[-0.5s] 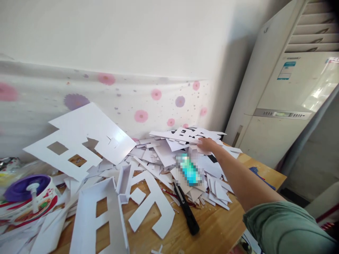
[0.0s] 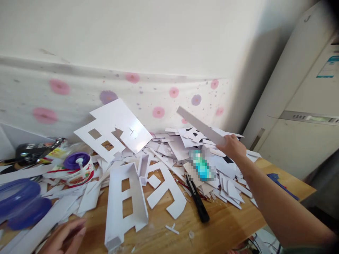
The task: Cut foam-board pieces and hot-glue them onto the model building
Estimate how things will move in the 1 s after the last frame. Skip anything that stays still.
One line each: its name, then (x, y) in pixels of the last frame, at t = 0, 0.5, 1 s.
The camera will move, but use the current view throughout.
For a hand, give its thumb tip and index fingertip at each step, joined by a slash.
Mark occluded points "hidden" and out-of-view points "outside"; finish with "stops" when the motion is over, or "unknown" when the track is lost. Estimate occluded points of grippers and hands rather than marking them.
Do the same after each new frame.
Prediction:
long white foam-board strip: (204, 129) (257, 168) (217, 213)
right hand: (217, 146)/(222, 140) (236, 199)/(232, 184) (226, 235)/(217, 230)

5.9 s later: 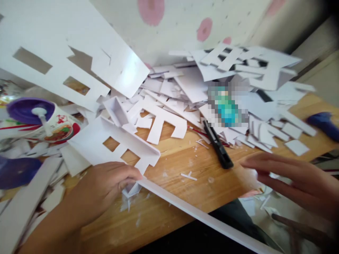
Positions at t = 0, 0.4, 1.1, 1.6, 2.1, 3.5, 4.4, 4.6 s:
long white foam-board strip: (209, 220) (214, 226) (208, 221) (206, 217) (210, 222) (214, 239) (235, 238) (232, 233)
white foam-board model building: (118, 147) (116, 148) (119, 148) (120, 147) (119, 149) (103, 159) (24, 202) (24, 202)
black utility knife: (218, 145) (220, 145) (179, 146) (177, 155) (169, 157) (208, 160) (186, 146) (186, 146)
left hand: (134, 179)/(140, 180) (134, 177)/(141, 181) (132, 177)/(142, 182) (131, 177)/(141, 183) (134, 176)/(141, 182) (135, 178)/(142, 182) (110, 191)/(114, 183) (100, 182)/(112, 188)
right hand: (256, 168)/(239, 161) (226, 146)/(215, 146) (167, 158)/(167, 150) (178, 176)/(166, 158) (160, 174)/(159, 163) (193, 163)/(184, 155) (182, 207)/(166, 166) (180, 198)/(157, 166)

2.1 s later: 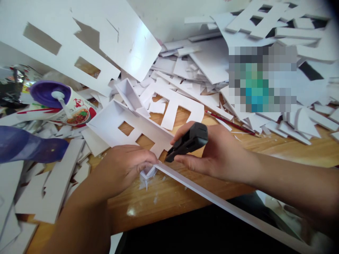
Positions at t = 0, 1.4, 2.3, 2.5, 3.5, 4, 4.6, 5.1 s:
long white foam-board strip: (230, 209) (234, 225) (271, 232) (271, 228) (225, 204) (203, 183) hidden hidden
black utility knife: (188, 141) (239, 155) (201, 146) stops
small white foam-board piece: hidden hidden hidden hidden (76, 198) (71, 188) (97, 154) (133, 137)
left hand: (149, 159)/(155, 165) (150, 161)/(156, 165) (129, 173)/(132, 165) (119, 163)/(130, 169) (49, 189)/(97, 174) (47, 176)/(89, 168) (84, 140)/(105, 153) (136, 147)/(131, 135)
right hand: (177, 159)/(176, 148) (218, 148)/(208, 140) (199, 192)/(183, 151) (199, 184)/(176, 150) (177, 183)/(138, 147) (167, 176)/(127, 144) (194, 56)/(167, 15) (231, 91)/(226, 80)

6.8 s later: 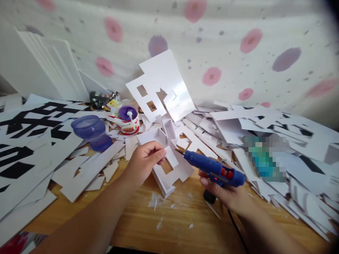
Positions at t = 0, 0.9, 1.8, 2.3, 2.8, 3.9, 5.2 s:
blue hot glue gun: (216, 169) (213, 171) (81, 122) hidden (12, 95) (175, 126) (189, 132)
small white foam-board piece: (171, 157) (175, 161) (177, 179) (139, 153) (149, 155) (180, 182) (174, 171)
translucent glue stick: hidden hidden hidden hidden hidden (236, 135) (209, 128)
left hand: (166, 150)/(164, 157) (170, 155)/(166, 162) (164, 167)/(168, 168) (124, 148)/(134, 150) (135, 148)/(142, 151) (168, 170)/(169, 173) (172, 157)/(171, 160)
right hand: (201, 180)/(200, 176) (200, 180)/(205, 184) (146, 130)/(148, 142) unknown

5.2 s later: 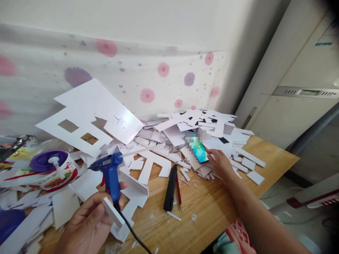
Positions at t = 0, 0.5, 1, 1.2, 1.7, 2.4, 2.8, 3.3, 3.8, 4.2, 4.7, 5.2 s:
blue hot glue gun: (109, 169) (108, 170) (107, 170) (106, 170) (111, 171) (111, 178) (109, 183) (112, 184) (122, 189) (150, 168) (144, 187) (146, 187)
small white foam-board piece: (114, 213) (116, 215) (119, 216) (120, 217) (126, 225) (136, 237) (126, 252) outside outside (112, 204) (108, 193) (106, 196)
translucent glue stick: (144, 150) (145, 151) (146, 153) (146, 153) (156, 159) (158, 165) (154, 168) (158, 169) (154, 187) (173, 169) (172, 183) (174, 182)
right hand: (208, 156)/(206, 154) (209, 155)/(206, 152) (209, 155)/(207, 151) (210, 155)/(208, 152) (155, 172)/(153, 153) (151, 166)/(152, 164) (150, 167)/(151, 168) (152, 165)/(158, 177) (126, 204)/(118, 212) (145, 180)/(141, 178) (130, 209)/(134, 204) (134, 209)/(139, 206)

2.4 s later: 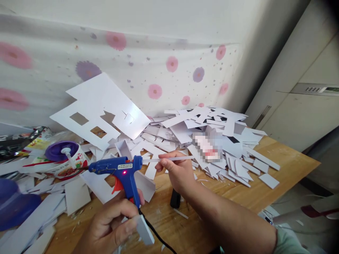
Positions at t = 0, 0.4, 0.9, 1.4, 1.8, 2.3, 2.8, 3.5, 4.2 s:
blue hot glue gun: (121, 170) (119, 174) (122, 176) (132, 181) (160, 162) (153, 181) stops
small white foam-board piece: (145, 230) (137, 244) outside outside (123, 195) (118, 184) (116, 186) (113, 185) (98, 181)
translucent glue stick: (168, 159) (163, 162) (168, 164) (164, 182) (184, 164) (184, 178) stops
left hand: (136, 217)/(136, 224) (133, 233)/(129, 237) (133, 244)/(129, 246) outside (115, 190)/(120, 194) (107, 181)/(110, 182) (107, 182)/(110, 185) (100, 182)/(104, 180) (83, 181)/(87, 180)
right hand: (161, 160)/(162, 158) (160, 162)/(160, 162) (161, 159)/(167, 172) (136, 197)/(128, 203) (155, 173)/(150, 171) (139, 202)/(143, 197) (143, 202)/(148, 199) (141, 205)/(147, 195) (144, 203)/(149, 195)

